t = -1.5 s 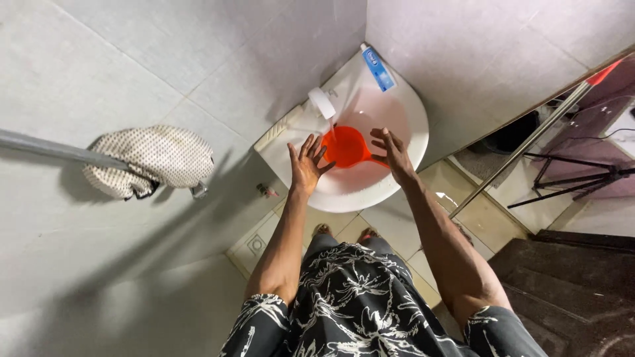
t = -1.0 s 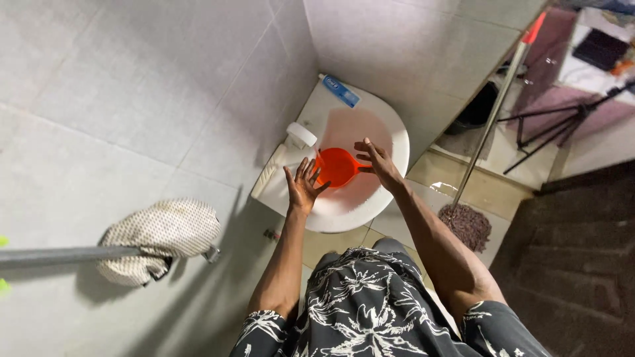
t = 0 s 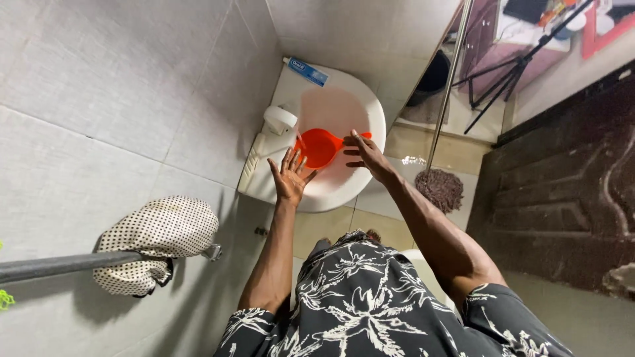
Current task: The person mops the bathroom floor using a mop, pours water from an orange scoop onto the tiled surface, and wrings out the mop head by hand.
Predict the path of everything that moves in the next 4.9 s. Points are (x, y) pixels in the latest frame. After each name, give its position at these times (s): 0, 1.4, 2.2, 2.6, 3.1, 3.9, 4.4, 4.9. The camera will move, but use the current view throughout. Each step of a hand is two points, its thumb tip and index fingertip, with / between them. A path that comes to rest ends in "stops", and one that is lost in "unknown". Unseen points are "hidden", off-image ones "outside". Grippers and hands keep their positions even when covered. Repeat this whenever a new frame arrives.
right hand: (356, 132)/(346, 138) (360, 127)/(346, 135) (358, 125)/(343, 134) (359, 124)/(343, 133) (358, 125)/(342, 135) (344, 128)/(338, 133) (349, 145)/(339, 130) (345, 159)/(345, 154)

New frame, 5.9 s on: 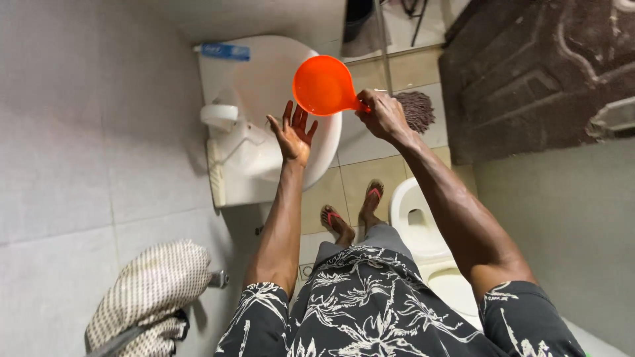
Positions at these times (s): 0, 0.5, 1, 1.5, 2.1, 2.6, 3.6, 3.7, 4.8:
orange plastic scoop: (324, 85) (427, 92) (489, 70) (494, 58) (470, 50) (453, 55) (428, 74) (425, 75) (436, 72)
left hand: (267, 117)/(291, 100) (351, 87)/(369, 81) (422, 53)/(436, 55) (439, 23)/(452, 33) outside/(447, 0) (434, 7)/(436, 21) (426, 21)/(417, 30) (425, 21)/(416, 31) (428, 29)/(419, 39)
right hand: (358, 112)/(361, 101) (443, 123)/(451, 117) (501, 105)/(509, 99) (497, 94)/(505, 92) (467, 78)/(474, 77) (452, 79)/(458, 76) (439, 80)/(440, 83) (439, 78)/(440, 81) (452, 71)/(454, 76)

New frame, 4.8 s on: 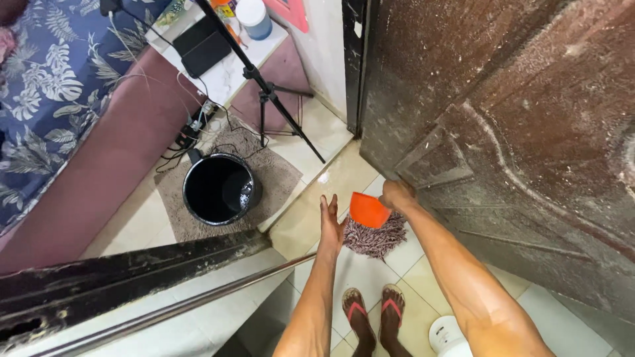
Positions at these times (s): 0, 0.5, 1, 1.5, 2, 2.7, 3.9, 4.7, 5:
orange plastic scoop: (369, 210) (354, 200) (344, 229) outside outside outside outside stops
left hand: (321, 201)/(322, 196) (310, 223)/(319, 206) (274, 293)/(301, 255) outside/(240, 354) outside outside outside outside outside
right hand: (385, 199)/(391, 200) (378, 219)/(379, 211) (386, 260)/(387, 245) outside outside outside outside outside outside

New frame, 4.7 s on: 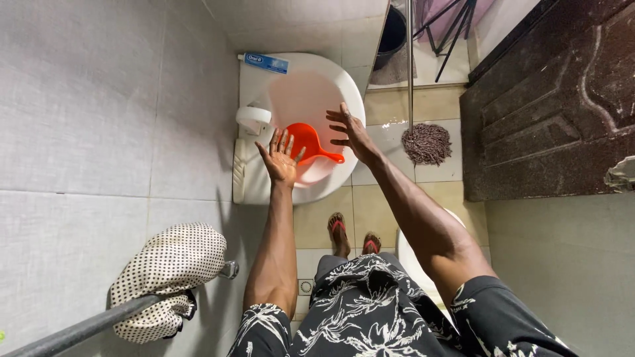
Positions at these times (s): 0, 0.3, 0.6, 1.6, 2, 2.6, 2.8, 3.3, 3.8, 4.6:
string mop with metal handle: (427, 144) (427, 144) (427, 144) (427, 144) (427, 144) (427, 144) (427, 144) (427, 144) (427, 144) (441, 133)
left hand: (256, 144)/(278, 129) (259, 143)/(280, 128) (263, 144)/(283, 128) (275, 142)/(289, 127) (284, 132)/(301, 118) (345, 86)/(364, 81) (363, 71)/(383, 69) (391, 45)/(406, 49) (396, 24)/(402, 30) (423, 22)/(424, 22)
right hand: (345, 107)/(328, 113) (349, 108)/(331, 114) (359, 107)/(340, 111) (376, 110)/(354, 114) (389, 108)/(365, 111) (452, 99)/(423, 97) (463, 97)/(434, 94) (492, 73)/(459, 72) (488, 34)/(457, 42) (477, 57)/(452, 65)

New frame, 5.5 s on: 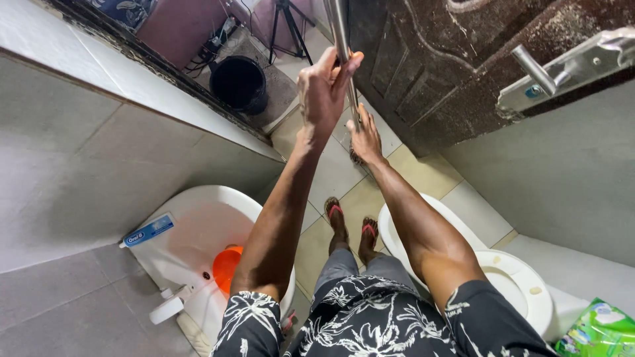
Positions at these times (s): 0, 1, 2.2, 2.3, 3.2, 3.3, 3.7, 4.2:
string mop with metal handle: (356, 151) (350, 159) (358, 120) (358, 119) (354, 130) (354, 126) (349, 136) (349, 143)
left hand: (357, 57)/(349, 55) (326, 144)/(328, 142) (337, 146)/(318, 125) (323, 134)/(315, 133) (346, 107)/(351, 95) (345, 113)/(348, 98) (333, 107)/(350, 106) (343, 109)/(352, 79)
right hand: (346, 126)/(359, 109) (256, 164)/(269, 147) (371, 106)/(355, 114) (369, 107)/(354, 116) (380, 100)/(349, 102) (372, 101)/(348, 108) (355, 126)/(338, 125) (346, 129)/(334, 134)

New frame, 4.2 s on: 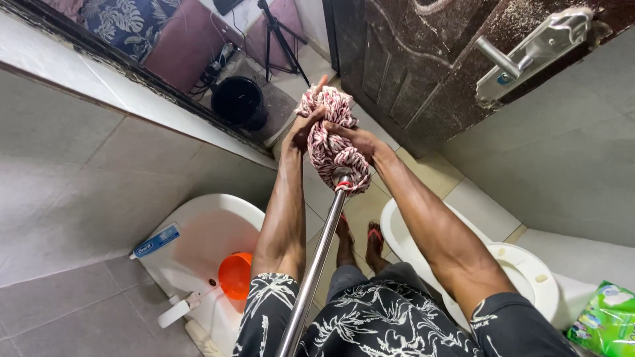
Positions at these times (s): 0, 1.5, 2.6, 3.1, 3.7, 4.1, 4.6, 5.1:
string mop with metal handle: (333, 139) (347, 152) (356, 152) (355, 152) (360, 157) (355, 149) (348, 144) (347, 131)
left hand: (322, 105)/(331, 79) (342, 98)/(334, 103) (328, 105)/(343, 100) (335, 109)/(347, 108) (361, 116)/(359, 119) (351, 103)/(345, 107) (340, 99)/(339, 97) (348, 130)/(345, 109)
right hand: (329, 125)/(320, 132) (337, 134)/(347, 127) (342, 97)/(342, 101) (364, 110)/(341, 118) (347, 137)/(342, 131) (344, 129)/(344, 122) (336, 128)/(334, 105) (348, 104)/(337, 93)

